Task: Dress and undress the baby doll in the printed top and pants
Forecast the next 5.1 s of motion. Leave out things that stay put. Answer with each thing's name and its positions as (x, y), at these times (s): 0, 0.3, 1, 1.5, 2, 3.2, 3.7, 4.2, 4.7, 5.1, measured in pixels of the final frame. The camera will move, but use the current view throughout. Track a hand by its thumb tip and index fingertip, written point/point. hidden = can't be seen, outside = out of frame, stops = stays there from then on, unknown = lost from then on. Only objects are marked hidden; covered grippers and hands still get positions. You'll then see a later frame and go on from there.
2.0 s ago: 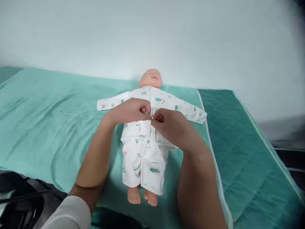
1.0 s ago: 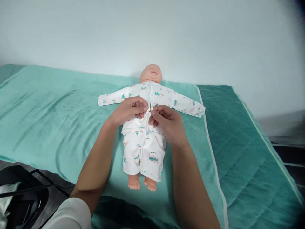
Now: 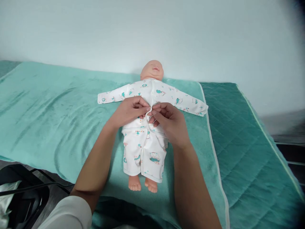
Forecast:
white baby top with teal print: (151, 99) (151, 99) (151, 99) (150, 99) (149, 100) (148, 108) stops
left hand: (151, 109)/(148, 111) (150, 111)/(149, 111) (147, 115)/(147, 107) (147, 113)/(145, 110) (146, 108)/(147, 112) (96, 100)/(97, 91) (98, 101)/(100, 94) (97, 103)/(100, 92) (104, 122)/(109, 111) (125, 174)/(127, 167)
right hand: (151, 111)/(153, 108) (151, 111)/(153, 108) (151, 111)/(154, 108) (151, 111)/(153, 109) (157, 108)/(157, 100) (190, 114)/(194, 105) (201, 112)/(205, 105) (199, 110)/(205, 102) (200, 119)/(204, 110) (152, 188)/(147, 182)

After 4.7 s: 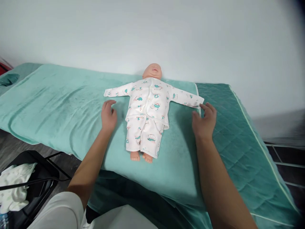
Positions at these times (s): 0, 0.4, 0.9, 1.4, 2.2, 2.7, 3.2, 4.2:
left hand: (112, 112)/(116, 103) (128, 153)/(130, 147) (126, 151)/(127, 153) (122, 151)/(124, 151) (144, 153)/(145, 150) (134, 155)/(137, 154) (123, 111)/(123, 107) (124, 102)/(126, 100)
right hand: (193, 112)/(197, 105) (149, 159)/(145, 152) (141, 151)/(138, 151) (147, 158)/(147, 151) (155, 158)/(157, 161) (158, 159)/(162, 163) (170, 111)/(172, 108) (151, 105)/(150, 95)

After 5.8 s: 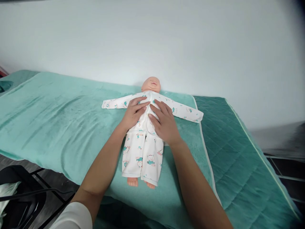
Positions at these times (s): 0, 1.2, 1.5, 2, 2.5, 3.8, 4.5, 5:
left hand: (145, 107)/(151, 104) (151, 97)/(155, 93) (150, 97)/(154, 93) (150, 98)/(154, 93) (150, 98)/(155, 93) (151, 93)/(149, 95) stops
right hand: (150, 115)/(148, 105) (156, 98)/(152, 96) (156, 98)/(151, 97) (155, 100)/(154, 96) stops

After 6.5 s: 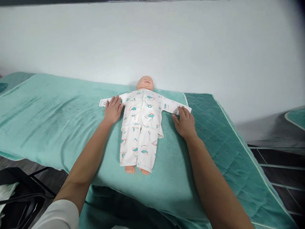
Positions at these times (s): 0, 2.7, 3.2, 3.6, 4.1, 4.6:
cream garment bundle with green print: (5, 195) (99, 131) (172, 129) (218, 136) (200, 141) (205, 146)
right hand: (173, 115)/(178, 107) (125, 164)/(126, 125) (168, 133)/(152, 115) (218, 131)/(224, 118) (186, 148)/(190, 128) (149, 93)/(147, 90)

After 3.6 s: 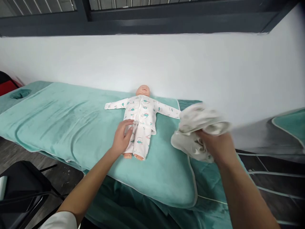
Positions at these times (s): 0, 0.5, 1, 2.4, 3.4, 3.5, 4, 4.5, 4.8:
cream garment bundle with green print: (198, 130) (188, 137) (193, 143) stops
left hand: (132, 127)/(134, 124) (126, 115)/(128, 113) (141, 97)/(145, 96) (141, 98)/(146, 97) (141, 97)/(146, 96) (141, 97)/(146, 96) (141, 98)/(146, 97) (139, 104)/(143, 102) (139, 104)/(143, 102)
right hand: (193, 123)/(199, 115) (174, 139)/(175, 123) (146, 98)/(145, 96) (145, 100)/(144, 95) (146, 98)/(145, 96) (146, 98)/(145, 95) (148, 98)/(147, 95) (145, 106)/(145, 100) (144, 108)/(142, 103)

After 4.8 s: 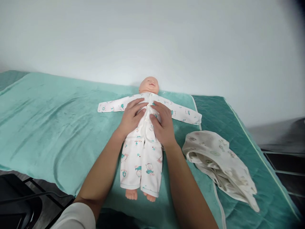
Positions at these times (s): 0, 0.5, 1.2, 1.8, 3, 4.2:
left hand: (144, 109)/(149, 105) (144, 109)/(150, 105) (144, 110)/(150, 104) (145, 110)/(149, 107) (147, 115)/(147, 116) (144, 121)/(143, 122)
right hand: (152, 115)/(150, 108) (153, 115)/(149, 109) (150, 117)/(146, 108) (151, 117)/(147, 105) (155, 115)/(151, 119) (150, 120)/(148, 121)

